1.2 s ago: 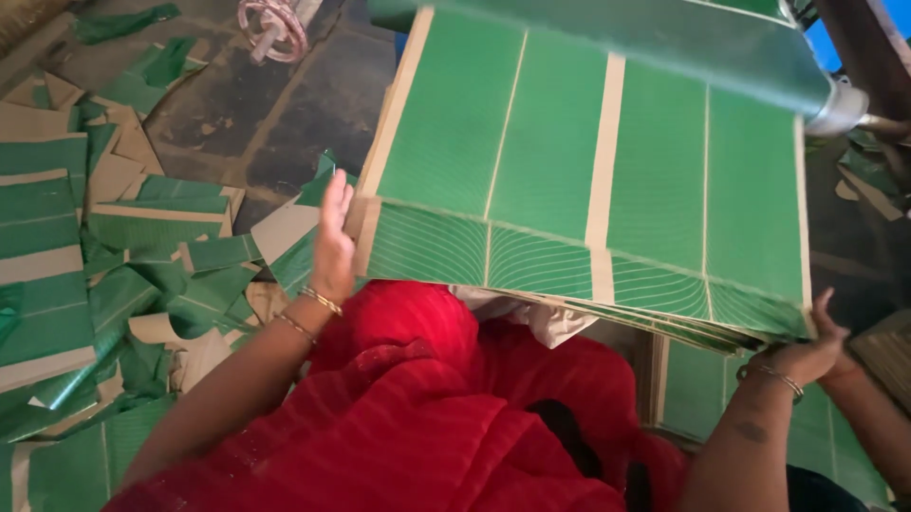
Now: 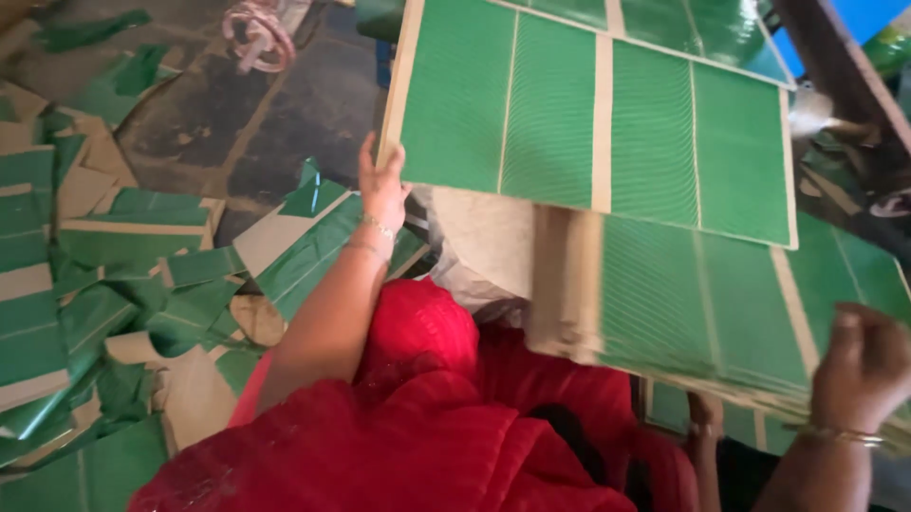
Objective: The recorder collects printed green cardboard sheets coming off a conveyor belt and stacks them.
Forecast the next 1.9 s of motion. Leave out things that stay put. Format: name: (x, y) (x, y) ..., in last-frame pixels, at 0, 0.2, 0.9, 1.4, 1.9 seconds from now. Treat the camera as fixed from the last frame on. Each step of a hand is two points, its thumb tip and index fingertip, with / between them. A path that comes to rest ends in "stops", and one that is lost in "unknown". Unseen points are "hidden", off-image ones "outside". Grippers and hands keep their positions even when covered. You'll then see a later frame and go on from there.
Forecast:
thick stack of green printed cardboard sheets: (740, 310) (835, 383) (835, 383) hidden hidden
thin bunch of green printed cardboard sheets: (595, 121) (594, 147) (553, 272) (559, 227) (565, 270)
left hand: (400, 150)/(371, 135) (394, 186)/(376, 156) (372, 237)/(355, 213) (374, 231)/(368, 216) (381, 234)/(368, 212)
right hand: (853, 331)/(843, 322) (747, 313)/(745, 298) (737, 324)/(736, 317) (748, 332)/(747, 327) (753, 327)/(742, 318)

